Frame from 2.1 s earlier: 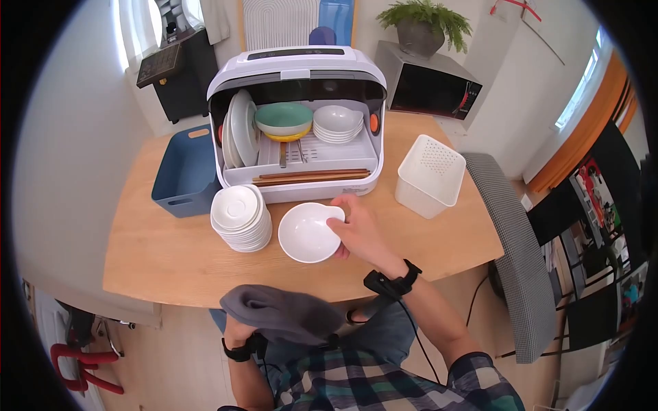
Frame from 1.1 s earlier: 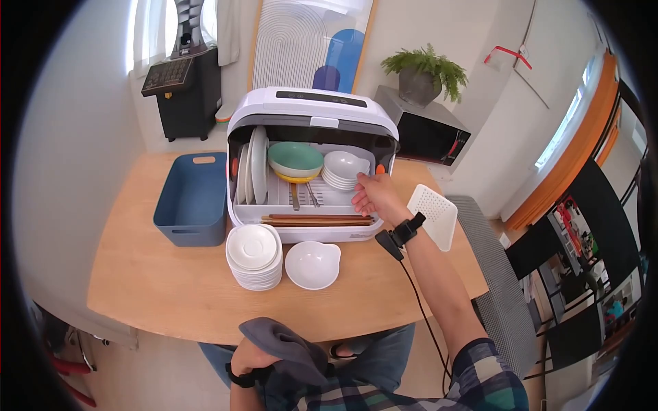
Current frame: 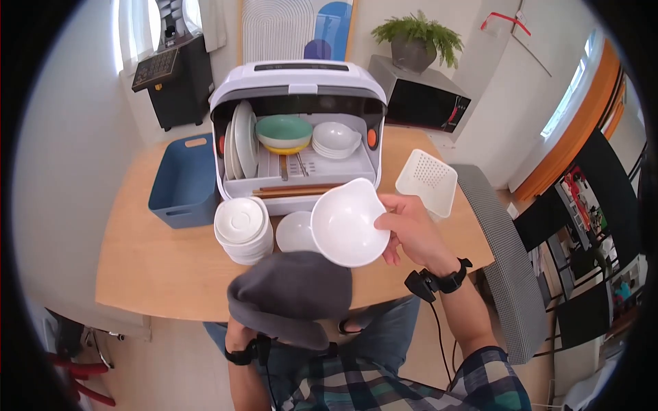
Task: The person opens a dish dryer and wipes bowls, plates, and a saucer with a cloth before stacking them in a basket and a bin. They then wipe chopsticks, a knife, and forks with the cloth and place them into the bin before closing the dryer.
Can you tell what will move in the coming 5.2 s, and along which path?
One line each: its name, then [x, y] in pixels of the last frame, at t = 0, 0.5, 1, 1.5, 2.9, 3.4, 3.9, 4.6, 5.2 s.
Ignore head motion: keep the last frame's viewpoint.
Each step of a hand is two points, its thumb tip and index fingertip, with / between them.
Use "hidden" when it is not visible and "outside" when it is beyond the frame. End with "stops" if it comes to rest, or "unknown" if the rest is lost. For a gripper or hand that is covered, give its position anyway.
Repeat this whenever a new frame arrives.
gray cloth: [290, 296] [334, 310] [352, 308] [351, 300] [351, 286] [360, 301] [362, 299] [322, 320] [287, 313]
small white bowl with tab handle: [350, 223] [361, 259] [372, 290] [362, 286] [375, 273] [380, 270] [382, 291] [366, 282] [305, 234]
left hand: [249, 307]/[256, 283] [333, 302]/[338, 278] [349, 294]/[351, 277] [345, 288]/[349, 272] [357, 266]/[345, 254] [359, 282]/[354, 264] [365, 282]/[364, 265] [302, 302]/[299, 292] [282, 305]/[280, 300]
right hand: [379, 219]/[361, 211] [370, 303]/[353, 293] [385, 294]/[367, 283] [385, 291]/[371, 272] [389, 289]/[390, 268] [405, 280]/[405, 258] [398, 288]/[398, 268] [388, 265]/[382, 257] [326, 218]/[332, 222]

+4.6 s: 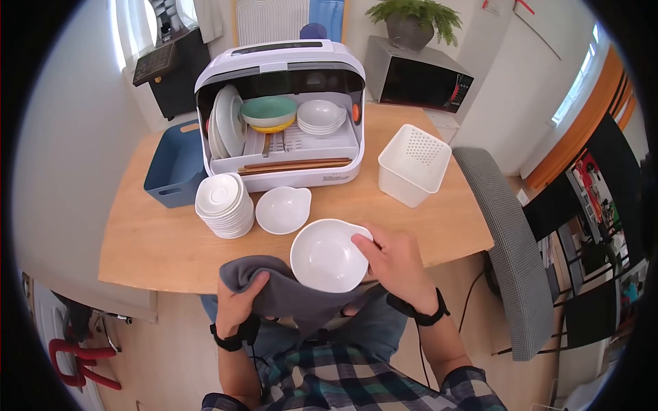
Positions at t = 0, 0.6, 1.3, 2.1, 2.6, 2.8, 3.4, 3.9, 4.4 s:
gray cloth: [288, 294] [259, 286] [258, 285] [256, 288] [260, 287] [269, 286] [271, 274] [295, 270] [290, 304]
small white bowl with tab handle: [329, 255] [281, 208] stops
small white bowl with tab handle: [321, 113] [321, 113] [321, 113] [316, 112] [350, 161] [366, 226] [361, 248] [393, 210] [355, 197]
left hand: [268, 273]/[267, 263] [254, 277]/[254, 273] [255, 281]/[256, 272] [258, 286]/[260, 277] [252, 279]/[255, 272] [244, 278]/[248, 265] [231, 265]/[233, 248] [208, 257]/[240, 242] [246, 289]/[262, 266]
right hand: [355, 239]/[352, 231] [302, 192]/[310, 196] [310, 144]/[313, 155] [329, 118]/[331, 123] [362, 180]/[356, 181] [360, 236]/[350, 219] [359, 249]/[352, 222] [386, 214]/[381, 178] [368, 199]/[362, 185]

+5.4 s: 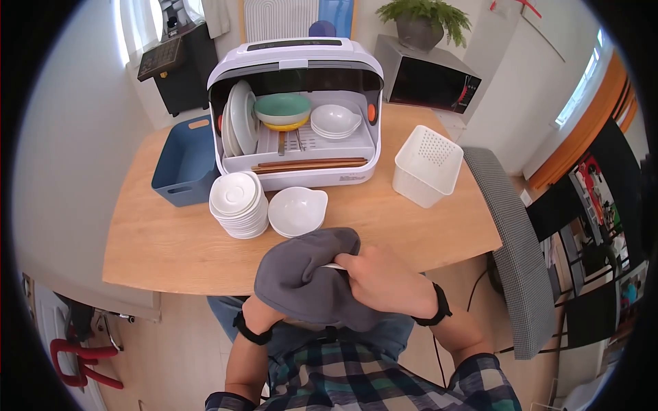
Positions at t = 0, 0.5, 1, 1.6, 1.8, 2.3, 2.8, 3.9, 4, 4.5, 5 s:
gray cloth: [308, 277] [305, 283] [301, 280] [303, 275] [309, 285] [306, 278] [314, 287] [271, 294] [276, 294] [274, 291] [271, 291]
small white bowl with tab handle: [331, 269] [334, 272] [338, 265] [342, 265] [336, 256] [340, 259] [342, 262] [297, 208] stops
left hand: [314, 292]/[313, 256] [324, 282]/[328, 256] [319, 280]/[322, 256] [322, 274]/[320, 249] [324, 270]/[309, 248] [320, 271]/[310, 247] [314, 266]/[313, 255] [259, 299]/[254, 277] [260, 299]/[256, 280] [265, 302]/[263, 275] [262, 306]/[263, 281]
right hand: [352, 276]/[352, 271] [363, 273]/[351, 262] [361, 270]/[350, 252] [362, 276]/[356, 262] [366, 269]/[360, 252] [365, 273]/[357, 260] [361, 278]/[360, 253] [313, 209]/[315, 193] [320, 198]/[325, 189] [347, 119]/[355, 139] [347, 122]/[350, 131]

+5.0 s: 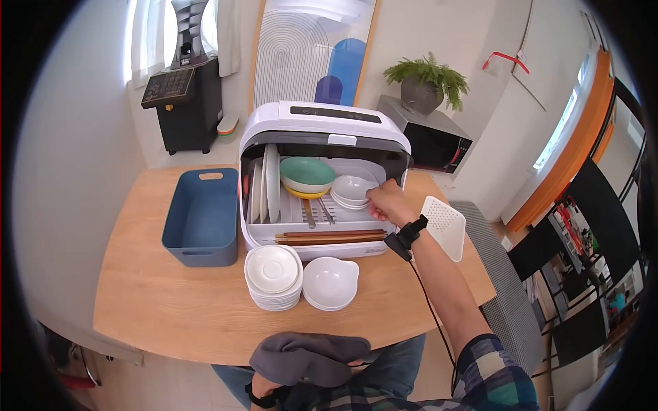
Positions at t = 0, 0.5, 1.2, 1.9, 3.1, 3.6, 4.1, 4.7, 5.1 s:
gray cloth: [306, 359] [308, 357] [353, 359] [349, 353] [341, 346] [362, 351] [344, 352] [282, 352] [290, 354]
small white bowl with tab handle: [353, 188] [370, 202] [384, 361] [383, 342] [369, 319] [387, 328] [367, 331] [336, 281] [330, 279]
left hand: [298, 373]/[297, 349] [297, 360]/[289, 333] [374, 353]/[377, 333] [364, 345]/[366, 328] [354, 331]/[341, 317] [365, 338]/[354, 319] [339, 341]/[337, 327] [243, 347]/[244, 334] [265, 349]/[261, 337]
right hand: [370, 195]/[373, 204] [396, 207]/[387, 202] [400, 341]/[389, 345] [407, 338]/[398, 322] [402, 335]/[393, 333] [419, 328]/[414, 328] [393, 338]/[390, 330] [360, 280]/[353, 272] [352, 280]/[355, 262]

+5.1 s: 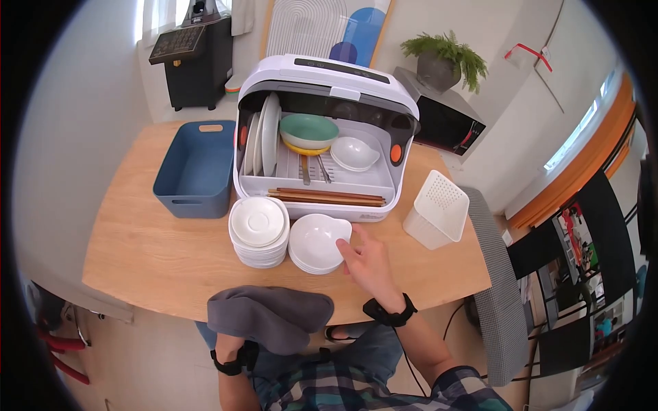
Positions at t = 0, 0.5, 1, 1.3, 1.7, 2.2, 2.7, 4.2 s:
gray cloth: [269, 316] [275, 318] [277, 317] [276, 318] [272, 305] [309, 321] [316, 320] [334, 319]
small white bowl with tab handle: [354, 152] [352, 153] [353, 151] [362, 150] [368, 300] [356, 328] [353, 328] [366, 296]
left hand: [244, 309]/[242, 295] [261, 316]/[262, 301] [264, 319]/[264, 301] [258, 313]/[258, 296] [244, 313]/[249, 292] [330, 318]/[335, 301] [337, 318]/[339, 301] [340, 310]/[339, 290]
right hand: [341, 243]/[347, 225] [369, 156]/[376, 173] [373, 153]/[373, 163] [385, 152]/[383, 160] [398, 276]/[389, 283] [377, 313]/[378, 317] [371, 317]/[366, 310] [393, 303]/[392, 289]

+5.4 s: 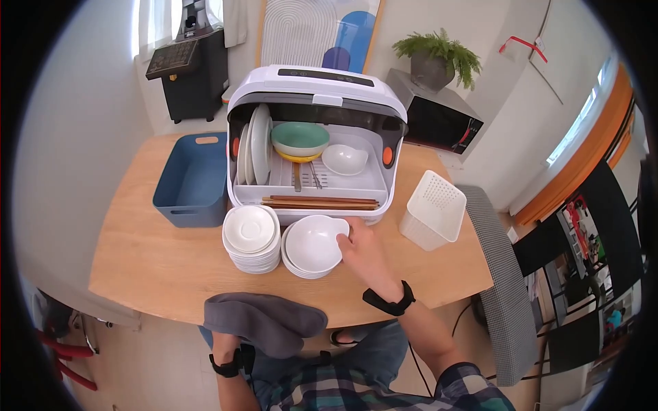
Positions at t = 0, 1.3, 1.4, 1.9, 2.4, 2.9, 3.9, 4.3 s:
gray cloth: [265, 322] [269, 321] [268, 320] [272, 309] [317, 320] [314, 350] [317, 328] [312, 328]
small white bowl with tab handle: [344, 159] [342, 161] [347, 157] [351, 305] [429, 275] [394, 254] [338, 316] [345, 320]
left hand: [231, 310]/[232, 300] [226, 290]/[228, 278] [229, 292]/[231, 280] [218, 312]/[244, 289] [234, 309]/[261, 291] [296, 327]/[306, 302] [332, 326]/[330, 301] [329, 315]/[331, 301]
right hand: [340, 237]/[341, 222] [359, 162]/[358, 167] [364, 157]/[363, 164] [368, 289]/[352, 286] [450, 263]/[426, 251] [420, 246]/[409, 241] [363, 318]/[353, 305] [365, 323]/[355, 301]

